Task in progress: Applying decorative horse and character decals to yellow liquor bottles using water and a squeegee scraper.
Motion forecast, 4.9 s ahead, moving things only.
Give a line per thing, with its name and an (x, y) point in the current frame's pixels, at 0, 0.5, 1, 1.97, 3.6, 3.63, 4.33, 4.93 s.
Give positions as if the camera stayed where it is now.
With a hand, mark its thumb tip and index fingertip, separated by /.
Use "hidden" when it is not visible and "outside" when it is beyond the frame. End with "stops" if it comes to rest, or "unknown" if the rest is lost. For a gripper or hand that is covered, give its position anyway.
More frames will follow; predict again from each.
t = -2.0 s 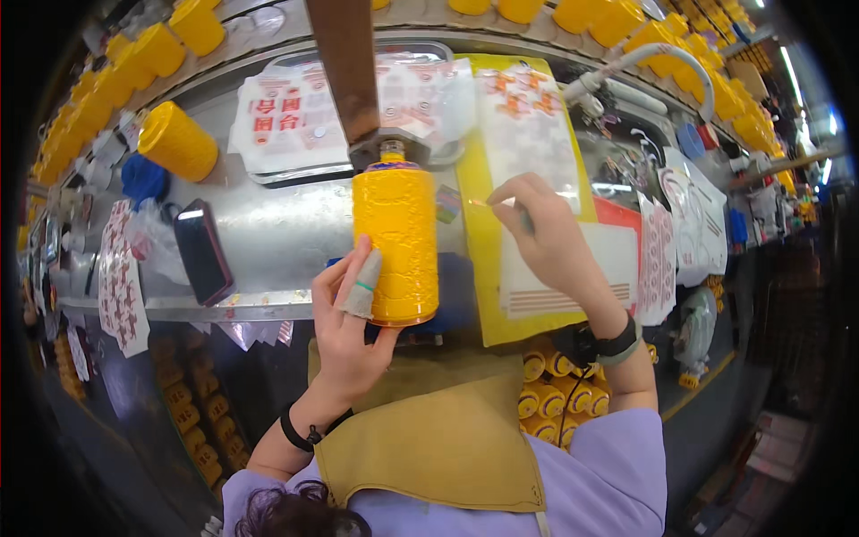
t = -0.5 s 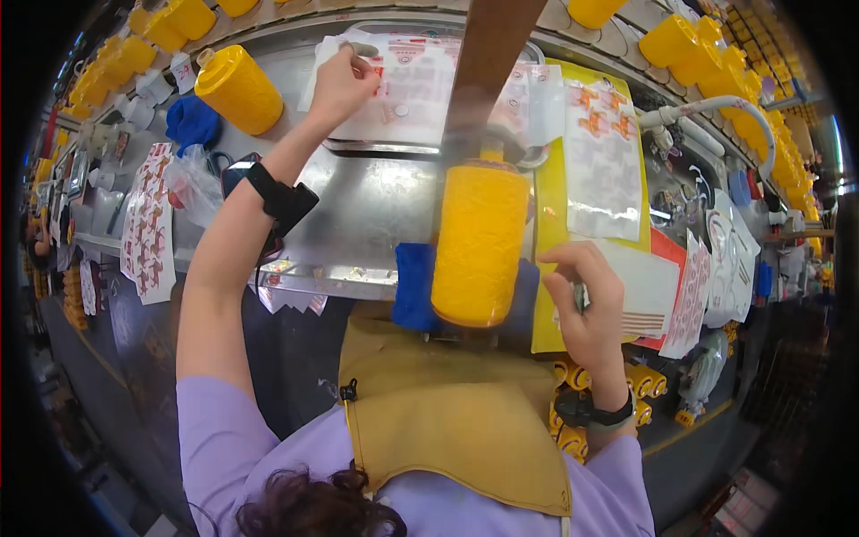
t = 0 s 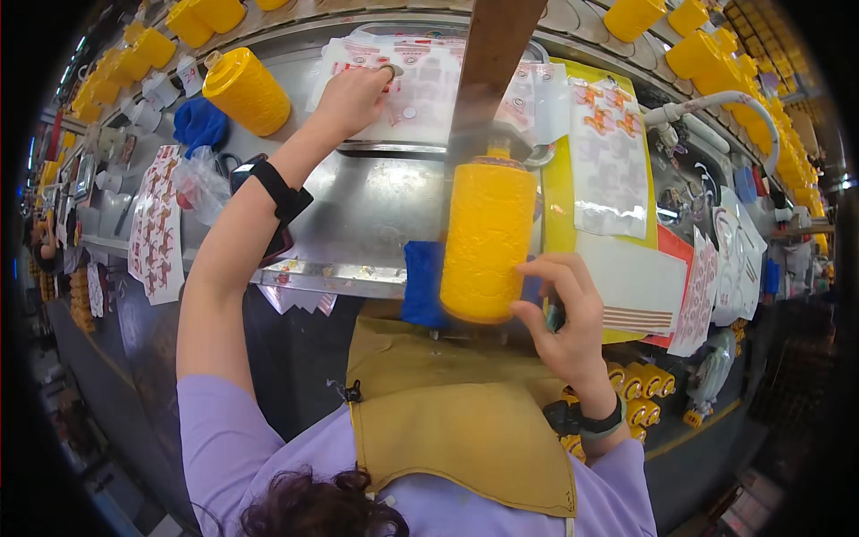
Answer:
green and black squeegee scraper: (552, 310) (538, 315) (525, 315) (553, 180) (559, 227) (559, 227) (559, 226) (560, 234)
red Chinese character decal: (390, 88) (397, 97) (404, 106) (493, 229) (495, 236) stops
left hand: (377, 95)/(380, 85) (388, 83)/(389, 75) (395, 83)/(400, 72) (489, 265)/(448, 183) (481, 207)/(456, 168) stops
right hand: (508, 307)/(526, 269) (479, 344)/(525, 258) (484, 317)/(512, 248) (498, 176)/(512, 158) (510, 211)/(528, 177) (510, 211)/(528, 177) (508, 210)/(527, 176) (506, 224)/(529, 178)

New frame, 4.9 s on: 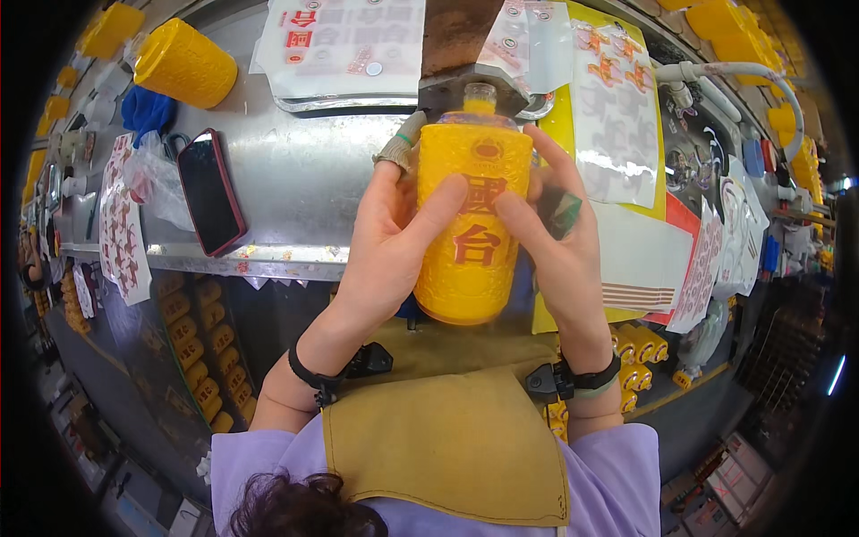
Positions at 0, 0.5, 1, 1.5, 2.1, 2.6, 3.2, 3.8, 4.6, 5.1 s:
green and black squeegee scraper: (562, 212) (565, 194) (563, 165) (524, 81) (559, 196) stops
right hand: (494, 200)/(524, 138) (498, 180)/(519, 135) (500, 152)/(521, 123) (560, 85)/(528, 43) (500, 185)/(520, 139) stops

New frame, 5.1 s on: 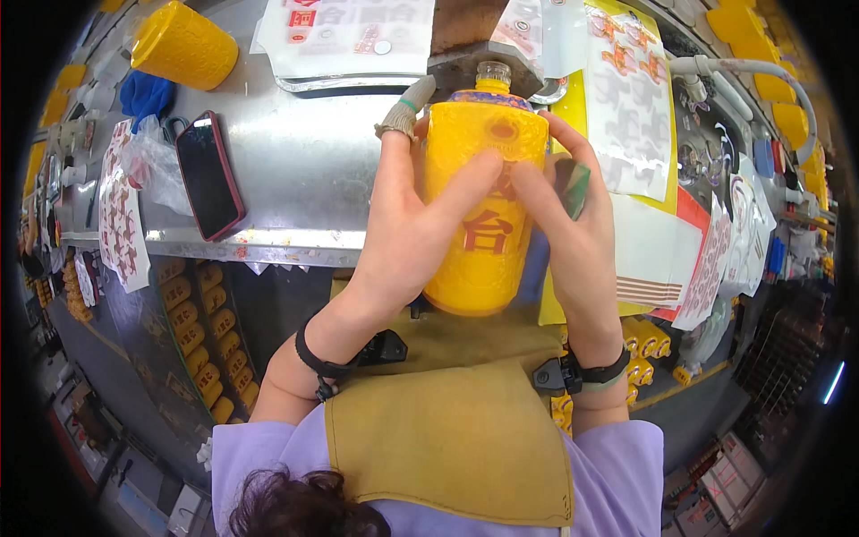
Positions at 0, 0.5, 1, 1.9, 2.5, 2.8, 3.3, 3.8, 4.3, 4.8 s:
green and black squeegee scraper: (573, 188) (575, 188) (574, 187) (584, 149) (553, 230) (617, 181) (598, 153) (574, 157) (506, 280) (544, 195)
left hand: (491, 156)/(453, 98) (465, 155)/(436, 101) (485, 203)/(442, 109) (501, 190)/(440, 105) (446, 200)/(408, 130) (480, 221)/(416, 126) (507, 230)/(430, 135) (510, 236)/(431, 131) (490, 314)/(413, 169) (460, 276)/(464, 214)
right hand: (508, 169)/(536, 123) (512, 169)/(541, 123) (507, 174)/(537, 123) (587, 136)/(597, 76) (576, 244)/(570, 229) (612, 186)/(642, 158) (604, 168)/(632, 117) (585, 166)/(600, 114) (519, 323)/(510, 319) (552, 184)/(576, 154)

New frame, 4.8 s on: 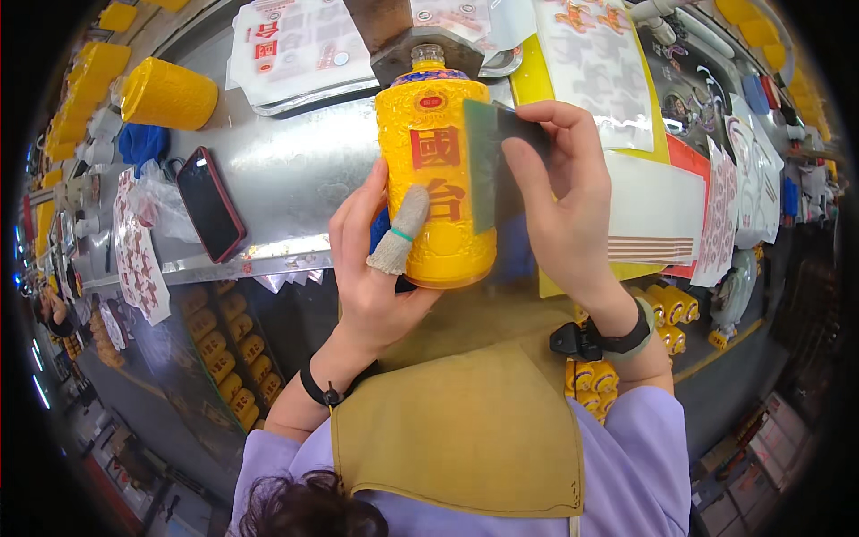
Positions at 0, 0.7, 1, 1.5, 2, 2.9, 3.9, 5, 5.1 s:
green and black squeegee scraper: (499, 158) (434, 270) (407, 318) (482, 144) (593, 75) (580, 94) (434, 246) (444, 237) (465, 227)
left hand: (446, 258)/(426, 193) (307, 318)/(308, 152) (271, 302)/(292, 144) (262, 279)/(302, 137) (496, 255)/(443, 137) (490, 258)/(453, 168) (334, 340)/(377, 179) (407, 304)/(382, 187) (377, 301)/(371, 188)
right hand: (505, 145)/(523, 111) (417, 180)/(398, 160) (431, 355)/(405, 348) (485, 145)/(479, 116) (590, 78)/(621, 55) (575, 102)/(609, 73) (463, 291)/(432, 287) (471, 290)/(430, 284) (479, 304)/(446, 297)

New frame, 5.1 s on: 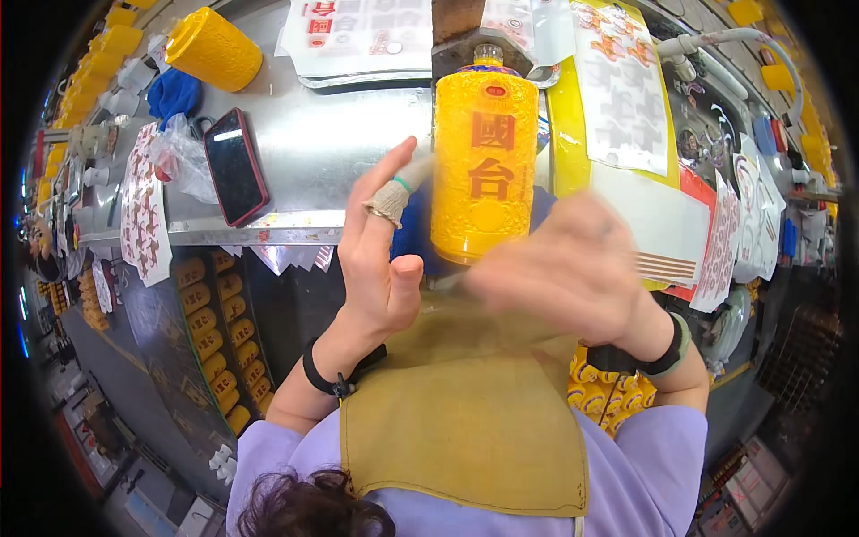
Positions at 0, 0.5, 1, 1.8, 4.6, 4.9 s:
green and black squeegee scraper: (509, 209) (599, 184) (598, 190) (559, 150) (565, 185) (563, 181)
left hand: (423, 262)/(418, 165) (485, 237)/(479, 147) (494, 255)/(470, 151) (432, 287)/(426, 152) (472, 179)/(437, 102) (473, 178)/(434, 109)
right hand: (512, 285)/(488, 268) (598, 180)/(626, 155) (598, 191)/(625, 164) (557, 150)/(567, 123) (511, 187)/(531, 165) (502, 192)/(528, 163)

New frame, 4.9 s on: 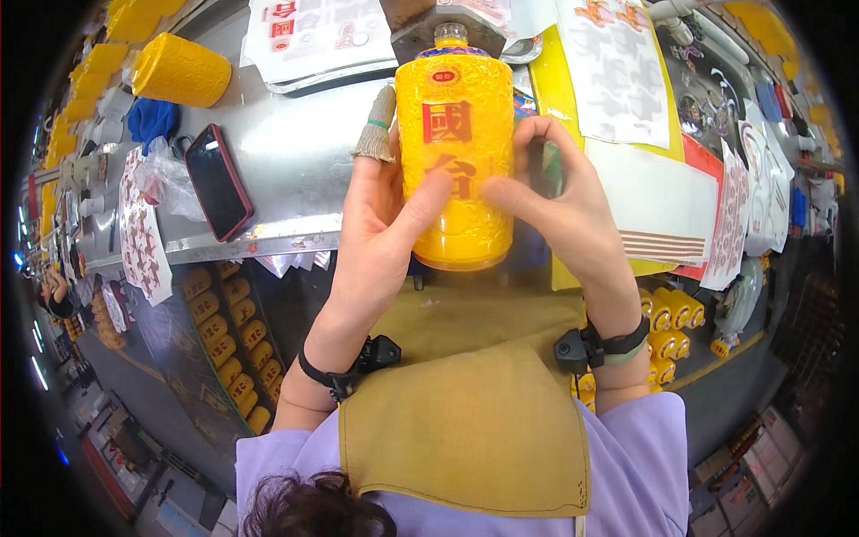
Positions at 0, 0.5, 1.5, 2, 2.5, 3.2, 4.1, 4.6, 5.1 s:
green and black squeegee scraper: (549, 166) (552, 157) (549, 155) (539, 126) (559, 121) (479, 33) (627, 221) (651, 205) hidden
red Chinese character decal: (447, 146) (445, 145) (442, 146) (443, 144) (449, 144) (470, 144) (448, 145) (441, 144) (434, 145)
right hand: (481, 185)/(509, 149) (484, 171)/(508, 142) (485, 161)/(508, 146) (549, 118)/(547, 72) (563, 115)/(581, 74) (502, 46)/(485, 22) (572, 212)/(610, 202) (627, 194)/(642, 197) (740, 159)/(740, 155)

